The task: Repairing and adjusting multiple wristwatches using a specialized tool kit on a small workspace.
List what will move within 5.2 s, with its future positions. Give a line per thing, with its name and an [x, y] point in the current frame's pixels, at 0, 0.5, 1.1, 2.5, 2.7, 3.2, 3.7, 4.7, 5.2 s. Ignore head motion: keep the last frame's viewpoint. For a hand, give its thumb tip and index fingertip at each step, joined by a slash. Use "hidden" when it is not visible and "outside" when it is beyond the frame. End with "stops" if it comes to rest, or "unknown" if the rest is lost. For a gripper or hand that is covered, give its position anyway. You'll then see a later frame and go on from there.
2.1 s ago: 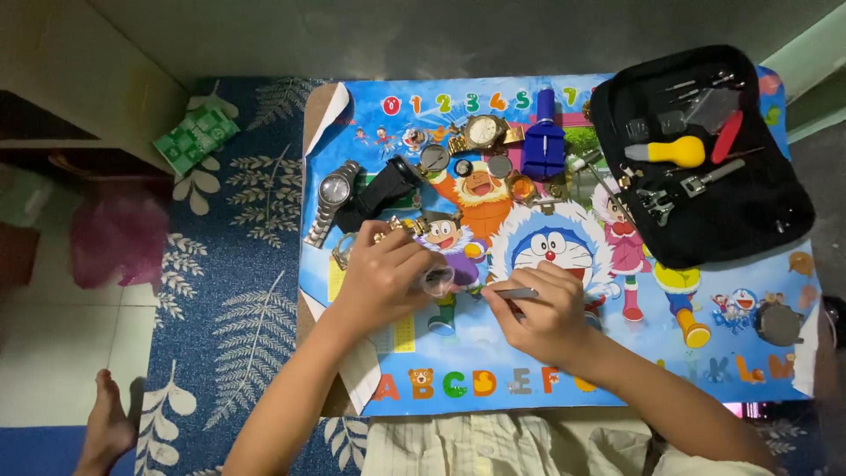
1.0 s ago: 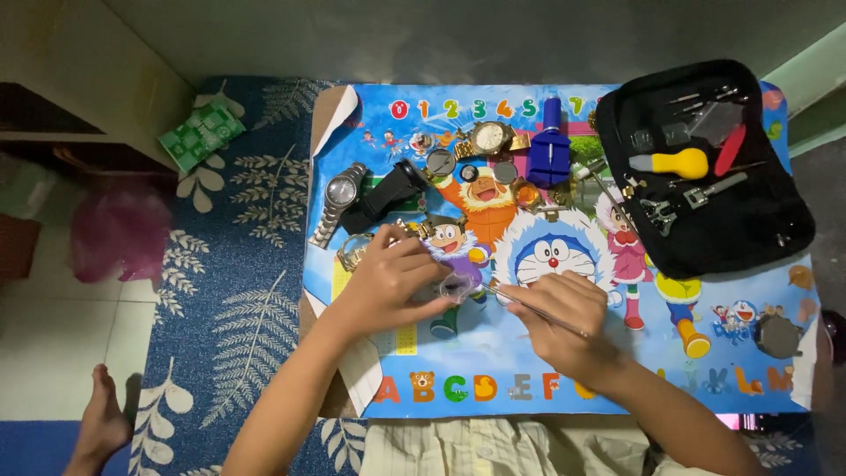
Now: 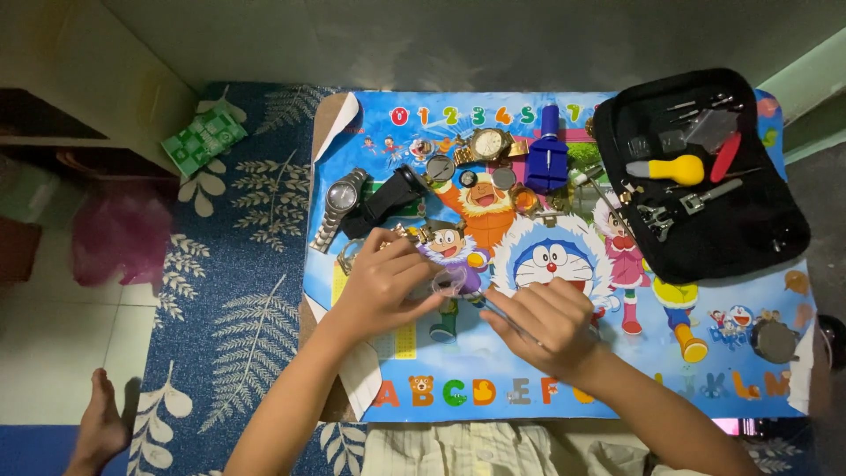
metal tweezers: [512, 321] [501, 312] [525, 321] [530, 313] [530, 316] [528, 315] [526, 314] [513, 302] [572, 314]
left hand: [455, 291]/[440, 274] [456, 289]/[444, 275] [456, 290]/[443, 275] [449, 276]/[441, 269] [446, 273]/[440, 270] [455, 283]/[440, 274] [451, 287]/[439, 273] [452, 292]/[441, 274] [459, 300]/[446, 282]
right hand: [484, 306]/[486, 294] [478, 292]/[497, 312] [500, 304]/[491, 305] [504, 291]/[538, 329] [504, 292]/[536, 329] [502, 288]/[532, 328] [501, 289]/[529, 328] [497, 289]/[515, 319] [544, 289]/[542, 329]

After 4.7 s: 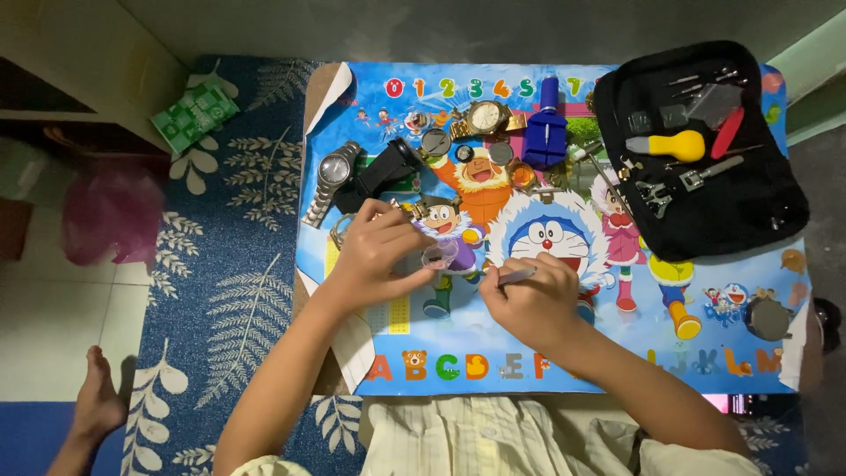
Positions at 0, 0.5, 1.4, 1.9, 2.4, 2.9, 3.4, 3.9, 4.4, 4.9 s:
metal tweezers: [508, 278] [566, 288] [567, 292] [642, 292] [599, 298] [591, 291] [585, 302] [581, 344] [609, 329] [563, 307]
small clear plastic container: [438, 257] [444, 264] [459, 282] [462, 278] [457, 277] [455, 280] [464, 283] [480, 300] [475, 298] [473, 291]
left hand: [445, 265]/[435, 248] [452, 274]/[440, 256] [463, 280]/[456, 275] [466, 283]/[454, 270] [462, 279]/[453, 267] [461, 280]/[452, 270] [468, 284]/[455, 275] [473, 307]/[471, 292] [486, 307]/[472, 288] [482, 297]/[469, 279]
right hand: [492, 264]/[509, 295] [538, 263]/[535, 304] [531, 271]/[553, 298] [602, 262]/[627, 305] [575, 290]/[587, 308] [572, 281]/[588, 303] [565, 290]/[582, 313] [551, 329]/[541, 333] [576, 309]/[578, 342] [543, 284]/[563, 330]

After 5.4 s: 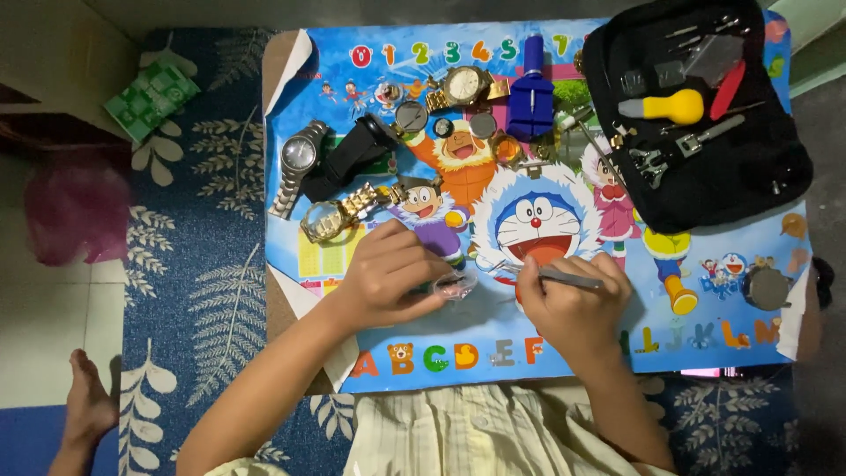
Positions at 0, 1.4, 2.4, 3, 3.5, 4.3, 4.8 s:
metal tweezers: [553, 275] [593, 293] [575, 272] [573, 306] [550, 261] [541, 237] [598, 253]
small clear plastic container: [453, 286] [459, 292] [459, 293] [463, 303] [461, 296] stops
left hand: [461, 288]/[452, 271] [464, 293]/[453, 277] [464, 296]/[454, 278] [469, 306]/[459, 285] [468, 299]/[460, 277] [471, 295]/[461, 278] [472, 293]/[462, 278]
right hand: [532, 250]/[547, 301] [560, 275]/[554, 326] [542, 245]/[538, 290] [542, 285]/[547, 340] [535, 252]/[560, 317] [531, 232]/[540, 282] [571, 233]/[551, 293]

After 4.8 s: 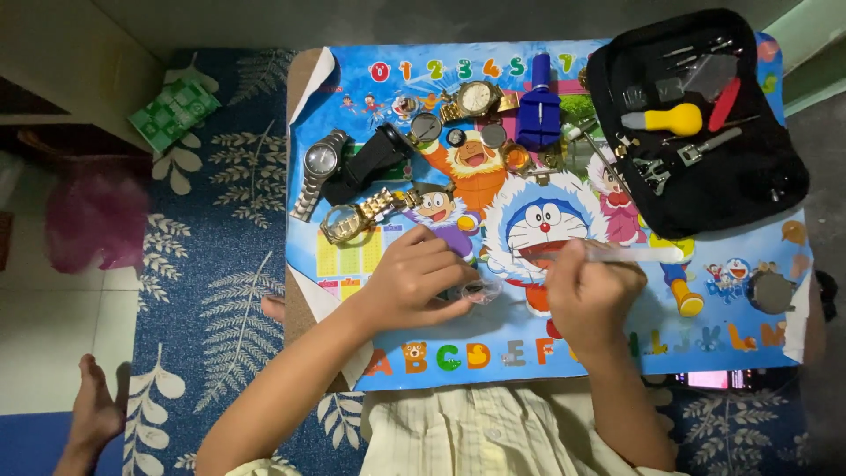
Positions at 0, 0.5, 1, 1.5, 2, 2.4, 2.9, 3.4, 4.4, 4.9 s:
metal tweezers: [605, 254] [549, 251] [560, 252] [609, 265] [607, 259] [594, 262] [569, 318] [579, 295] [549, 306] [536, 324]
right hand: [579, 235]/[560, 293] [537, 249]/[537, 313] [559, 241]/[555, 303] [577, 243]/[584, 276] [583, 236]/[583, 280] [576, 237]/[574, 279] [536, 297]/[526, 332] [551, 276]/[537, 314] [521, 286]/[528, 302] [502, 308]/[511, 319]

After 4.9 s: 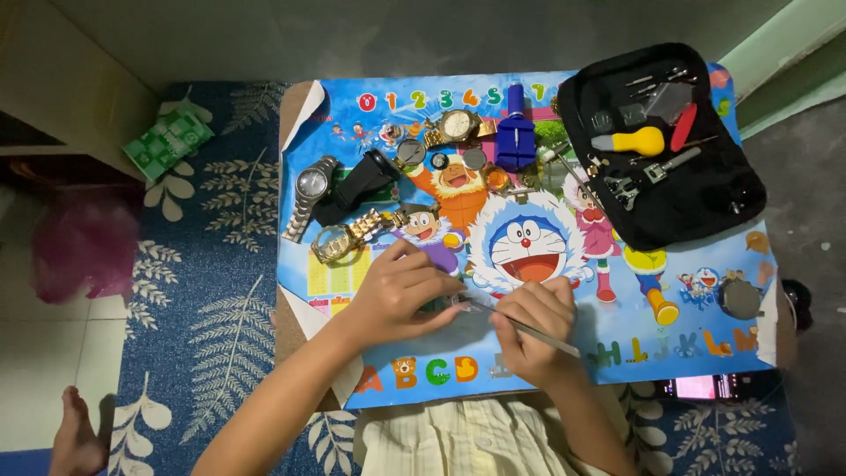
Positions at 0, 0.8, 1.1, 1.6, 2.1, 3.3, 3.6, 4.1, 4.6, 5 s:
metal tweezers: [522, 327] [572, 297] [557, 304] [550, 307] [579, 294] [572, 296] [577, 299] [536, 326] [535, 326] [529, 327]
right hand: [490, 311]/[499, 323] [552, 278]/[558, 318] [544, 277]/[549, 315] [533, 283]/[540, 321] [566, 271]/[563, 314] [557, 274]/[556, 311] [562, 274]/[558, 314] [509, 299]/[529, 332] [508, 304]/[528, 330] [501, 303]/[520, 325]

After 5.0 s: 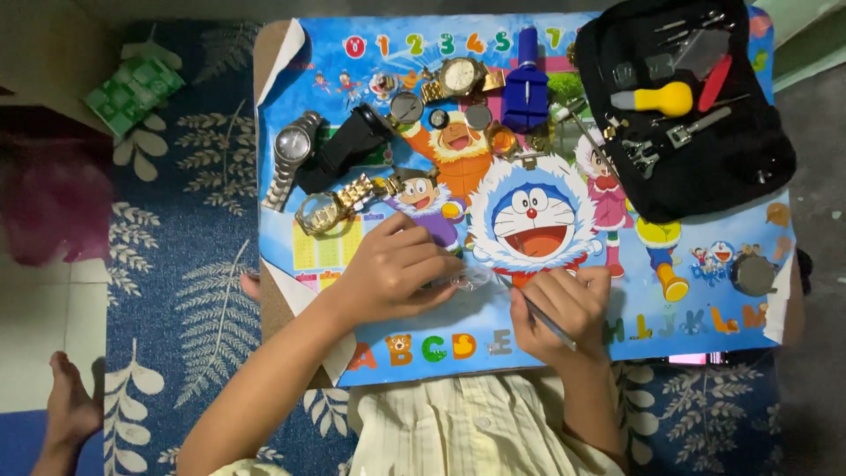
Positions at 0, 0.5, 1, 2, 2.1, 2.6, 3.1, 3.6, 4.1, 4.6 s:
metal tweezers: [535, 311] [559, 329] [529, 314] [582, 280] [581, 283] [604, 333] [531, 317] [532, 318] [547, 322] [570, 269]
left hand: [469, 275]/[460, 265] [466, 278]/[457, 271] [470, 282]/[461, 275] [456, 269]/[460, 261] [455, 275]/[463, 262] [455, 276]/[465, 266] [455, 291]/[468, 273] [460, 298]/[475, 268] [453, 287]/[472, 267] [464, 279]/[476, 259]
right hand: [506, 285]/[525, 306] [538, 328]/[514, 308] [489, 307]/[494, 302] [565, 256]/[564, 280] [565, 258]/[563, 280] [583, 292]/[553, 311] [509, 300]/[503, 317] [508, 297]/[500, 321] [519, 298]/[516, 328] [537, 246]/[550, 277]

